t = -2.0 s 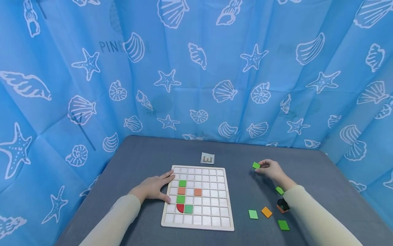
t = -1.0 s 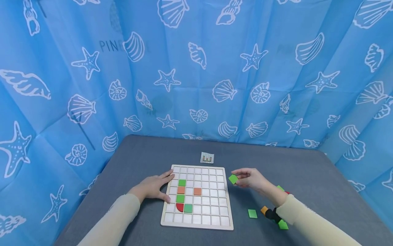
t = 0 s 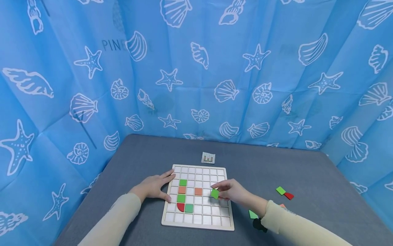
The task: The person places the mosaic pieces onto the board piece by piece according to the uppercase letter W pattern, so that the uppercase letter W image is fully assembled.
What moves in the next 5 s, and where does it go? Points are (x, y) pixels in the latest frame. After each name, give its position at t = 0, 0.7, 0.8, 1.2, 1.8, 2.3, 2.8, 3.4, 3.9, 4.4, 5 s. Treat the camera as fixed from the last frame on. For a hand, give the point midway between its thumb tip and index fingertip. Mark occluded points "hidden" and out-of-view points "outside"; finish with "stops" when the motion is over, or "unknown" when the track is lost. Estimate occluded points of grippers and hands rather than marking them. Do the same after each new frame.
green square tile: (215, 194) (202, 198) (202, 198) (199, 199) stops
right hand: (218, 192) (208, 196) (208, 196) (204, 196) (203, 197) (209, 194) (226, 186) (243, 184) (259, 194) (270, 207) (269, 209)

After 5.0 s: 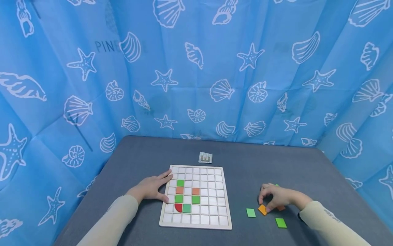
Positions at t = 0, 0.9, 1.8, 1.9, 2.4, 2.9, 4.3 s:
bright orange square tile: (263, 210) (262, 207) (251, 192) (249, 189) (240, 184) (228, 191) (204, 203)
right hand: (266, 207) (265, 206) (258, 192) (255, 190) (243, 184) (233, 190) (209, 201)

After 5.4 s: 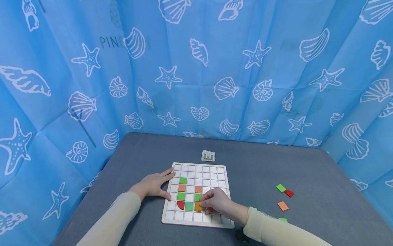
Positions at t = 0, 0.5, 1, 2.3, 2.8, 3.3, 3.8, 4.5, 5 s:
mint green square tile: (254, 212) (254, 212) (254, 212) (254, 212) (254, 212) (254, 212) (253, 211) (250, 207) (242, 196)
right hand: (202, 205) (203, 205) (203, 205) (236, 193) (250, 203) (255, 212) (255, 211) (255, 206) (245, 195)

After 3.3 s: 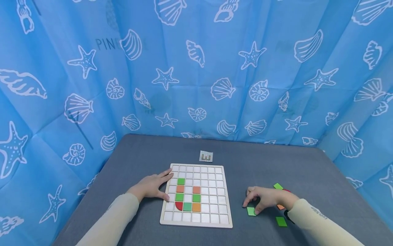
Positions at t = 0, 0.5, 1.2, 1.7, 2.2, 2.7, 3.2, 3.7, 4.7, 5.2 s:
mint green square tile: (251, 211) (250, 211) (247, 207) (240, 195) (231, 192) (223, 193) (213, 203) (207, 207) stops
right hand: (252, 212) (252, 210) (253, 205) (243, 194) (235, 191) (228, 192) (218, 202) (212, 205) stops

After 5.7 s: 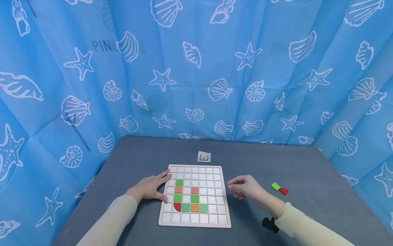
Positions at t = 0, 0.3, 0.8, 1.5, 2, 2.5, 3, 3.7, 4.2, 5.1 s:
red quarter-circle tile: (284, 191) (284, 191) (284, 191) (284, 191) (284, 190) (286, 190) (275, 186) (244, 191) (224, 202) (212, 208)
right hand: (232, 186) (247, 176) (272, 176) (289, 188) (288, 192) (290, 192) (278, 185) (248, 189) (229, 202) (217, 208)

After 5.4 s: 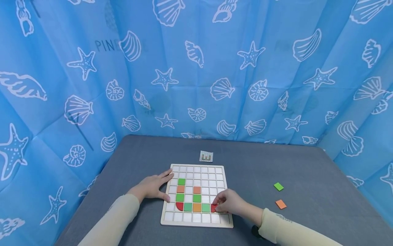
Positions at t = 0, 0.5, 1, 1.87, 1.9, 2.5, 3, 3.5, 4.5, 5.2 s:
green square tile: (278, 187) (278, 187) (278, 187) (278, 187) (278, 187) (278, 186) (279, 186) (274, 185) (240, 190) (222, 198)
right hand: (218, 209) (227, 199) (253, 184) (280, 181) (281, 181) (283, 186) (285, 187) (279, 184) (246, 189) (227, 196)

